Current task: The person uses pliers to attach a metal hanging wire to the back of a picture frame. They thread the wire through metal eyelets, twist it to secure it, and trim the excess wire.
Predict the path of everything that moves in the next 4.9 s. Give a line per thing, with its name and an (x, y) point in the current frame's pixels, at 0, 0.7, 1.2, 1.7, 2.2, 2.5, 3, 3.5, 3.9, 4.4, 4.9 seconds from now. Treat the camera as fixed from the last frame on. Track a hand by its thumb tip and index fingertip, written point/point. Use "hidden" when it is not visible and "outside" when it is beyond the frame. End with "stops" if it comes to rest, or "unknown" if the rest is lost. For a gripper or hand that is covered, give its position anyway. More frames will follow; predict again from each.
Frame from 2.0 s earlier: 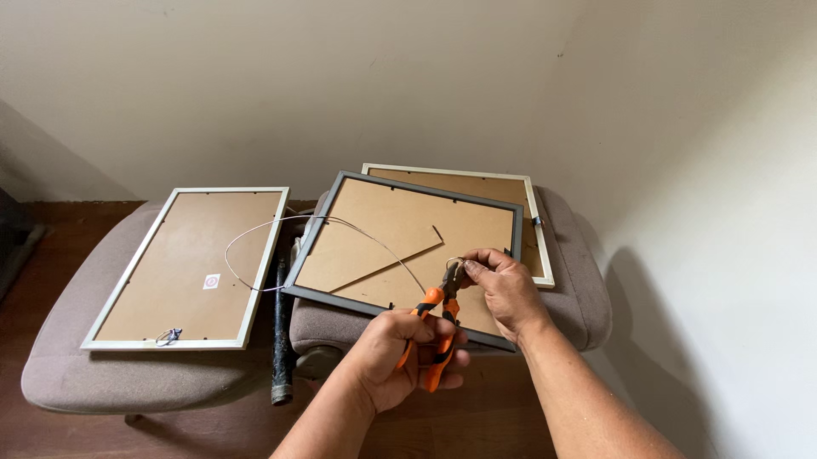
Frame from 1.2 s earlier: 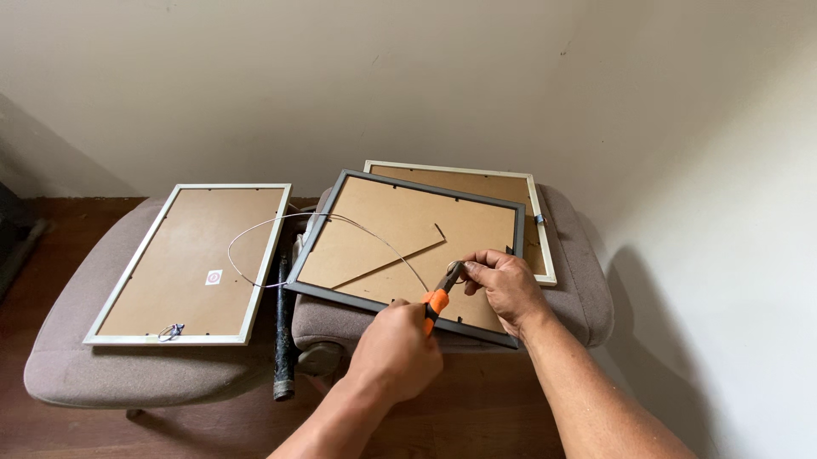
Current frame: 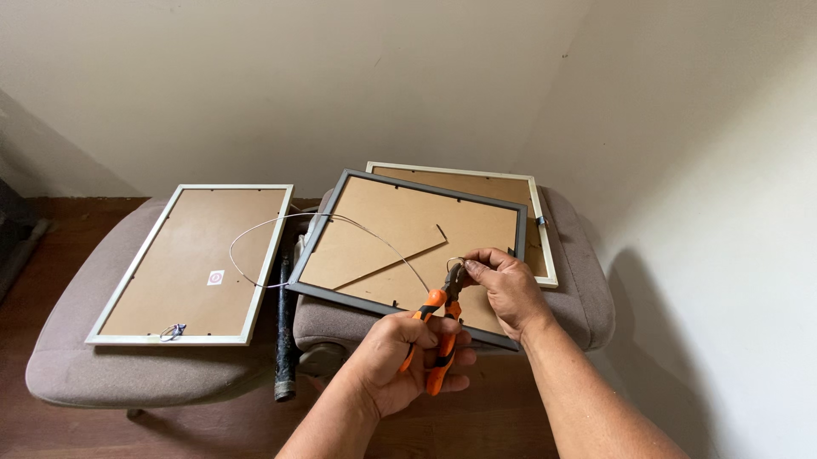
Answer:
orange-handled pliers: (443, 305) (438, 304) (433, 305) (425, 298) (426, 298) (427, 297) (426, 297) (416, 295) (420, 300) (421, 303) (412, 295)
left hand: (427, 339)/(454, 327) (433, 346)/(448, 335) (420, 350)/(416, 339) (407, 342)/(409, 343) (412, 339)/(417, 337) (428, 332)/(438, 331) (408, 339)/(409, 330) (391, 327)/(385, 317) (403, 338)/(411, 336) (418, 336)/(417, 339) (407, 339)/(421, 329)
right hand: (469, 262)/(460, 263) (469, 265)/(460, 266) (463, 268)/(454, 272) (464, 268)/(452, 265) (461, 270)/(454, 271) (464, 266)/(457, 269) (461, 264)/(457, 271) (463, 265)/(458, 276) (457, 266)/(454, 251) (455, 276)/(453, 268) (458, 277)/(456, 261)

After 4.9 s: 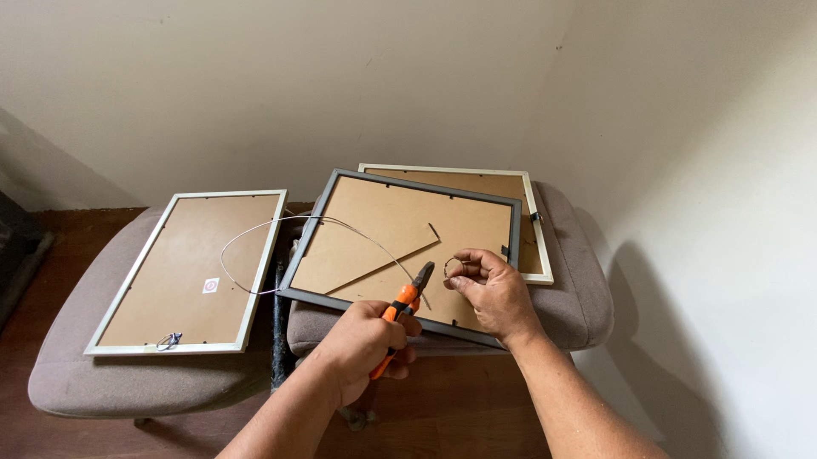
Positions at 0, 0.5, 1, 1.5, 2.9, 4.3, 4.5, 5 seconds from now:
orange-handled pliers: (407, 297) (416, 303) (422, 308) (419, 306) (411, 312) (437, 250) stops
left hand: (403, 341)/(417, 331) (414, 342)/(416, 342) (408, 354)/(404, 352) (403, 350)/(403, 347) (391, 350)/(410, 344) (455, 276)/(456, 282) stops
right hand: (454, 277)/(453, 261) (452, 279)/(448, 263) (451, 281)/(449, 267) (452, 277)/(447, 273) (461, 270)/(450, 272) (463, 269)/(463, 272) (458, 268)/(458, 276) (458, 268)/(459, 278)

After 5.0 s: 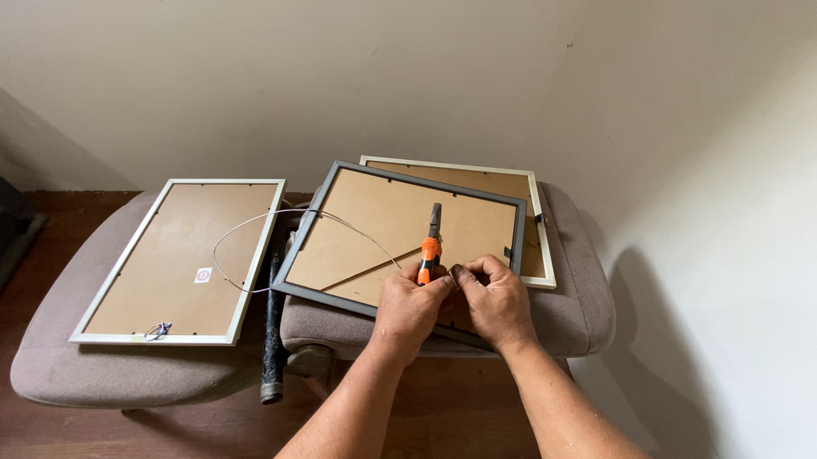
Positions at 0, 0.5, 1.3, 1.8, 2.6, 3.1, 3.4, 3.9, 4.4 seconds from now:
orange-handled pliers: (430, 249) (429, 250) (423, 249) (420, 247) (415, 248) (420, 249) (424, 249) (428, 297) (428, 305)
small wire loop: (456, 273) (454, 274) (452, 277) (450, 274) (446, 278) (442, 274) (457, 265) (468, 262) (461, 267)
left hand: (452, 275)/(454, 281) (448, 278)/(449, 284) (445, 280)/(445, 279) (442, 276)/(442, 276) (438, 277)/(438, 277) (435, 281)/(440, 280) (441, 278)/(443, 282) (429, 340)/(430, 335) (421, 349)/(414, 353)
right hand: (458, 270)/(458, 280) (458, 272)/(459, 280) (457, 275)/(455, 277) (456, 278)/(453, 278) (450, 285)/(451, 287) (446, 281)/(437, 271) (455, 270)/(448, 266) (463, 267)/(458, 263) (457, 273)/(451, 268)

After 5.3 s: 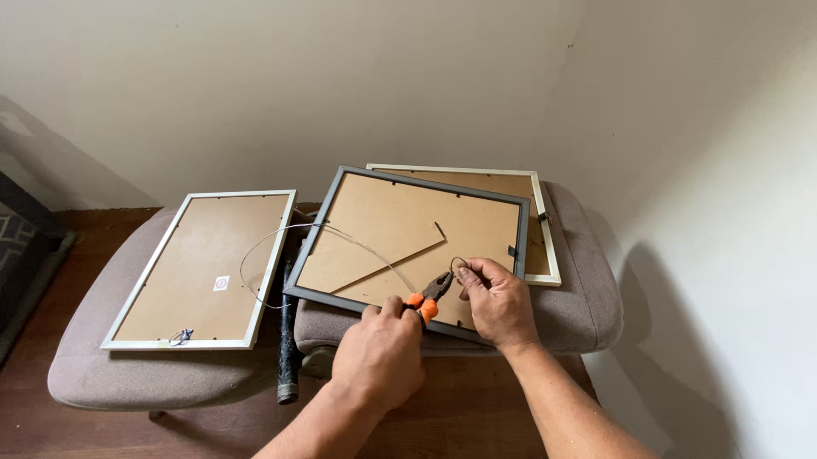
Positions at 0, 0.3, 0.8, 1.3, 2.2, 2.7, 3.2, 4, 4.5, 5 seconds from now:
left hand: (407, 351)/(406, 326) (402, 342)/(396, 327) (404, 346)/(410, 341) (386, 339)/(400, 328) (391, 341)/(401, 329) (391, 329)/(393, 311) (394, 336)/(399, 335) (387, 347)/(397, 333) (391, 346)/(404, 334) (388, 349)/(401, 340)
right hand: (459, 270)/(454, 272) (468, 267)/(460, 271) (470, 263)/(458, 253) (468, 260)/(465, 267) (461, 276)/(453, 261) (462, 266)/(455, 290) (469, 259)/(454, 276) (462, 271)/(449, 268) (457, 275)/(449, 262) (456, 270)/(447, 283)

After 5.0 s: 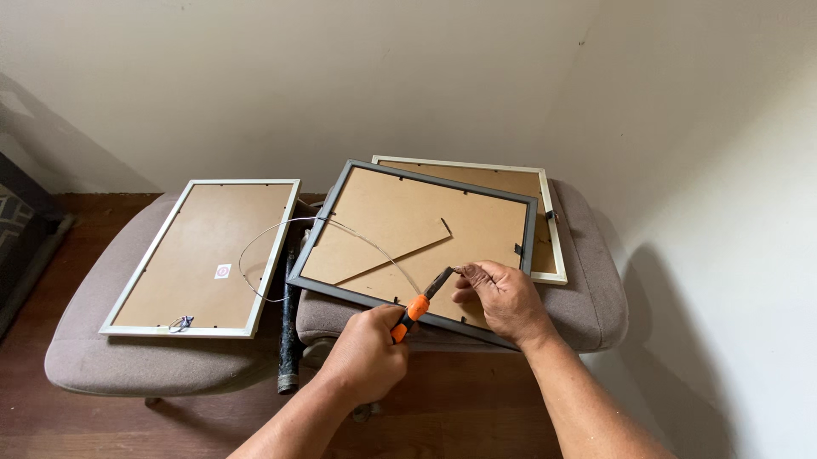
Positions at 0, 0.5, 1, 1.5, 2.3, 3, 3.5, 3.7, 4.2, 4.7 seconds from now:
orange-handled pliers: (417, 307) (422, 304) (420, 310) (419, 299) (425, 302) (418, 246) stops
left hand: (394, 345)/(407, 337) (399, 347)/(408, 327) (390, 346)/(401, 329) (392, 341)/(407, 315) (396, 334)/(403, 309) (423, 275)/(412, 253) (451, 268)/(447, 264) (450, 265)/(444, 264) (453, 274)/(444, 262) (444, 276)/(445, 277)
right hand: (465, 268)/(455, 280) (473, 256)/(464, 284) (466, 263)/(474, 291) (473, 267)/(458, 270) (477, 255)/(473, 283) (471, 255)/(458, 270) (471, 251)/(458, 260) (468, 253)/(459, 265) (467, 256)/(459, 271) (470, 255)/(464, 274)

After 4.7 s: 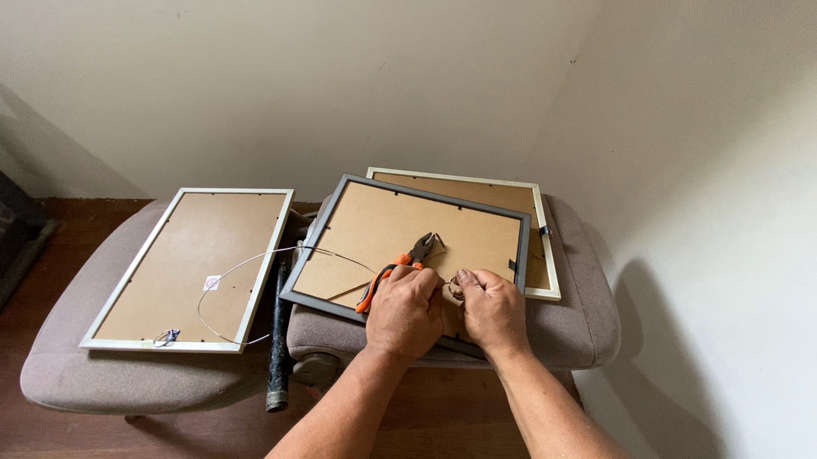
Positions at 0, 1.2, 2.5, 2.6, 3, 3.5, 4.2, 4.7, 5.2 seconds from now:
small wire loop: (453, 289) (458, 285) (456, 368) (462, 385) (453, 384) (463, 392) (451, 352) (428, 303) (417, 289)
left hand: (435, 291)/(435, 293) (438, 308)/(452, 295) (433, 359)/(446, 365) (433, 371)/(447, 378) (427, 382)/(435, 398) (431, 384)/(440, 401) (421, 356)/(431, 369) (415, 304)/(418, 308) (411, 292)/(411, 288)
right hand: (460, 271)/(454, 289) (470, 273)/(457, 285) (500, 391)/(460, 368) (489, 429)/(446, 406) (477, 412)/(439, 412) (480, 440)/(456, 427) (509, 366)/(501, 347) (498, 329)/(498, 316) (463, 311)/(468, 314)

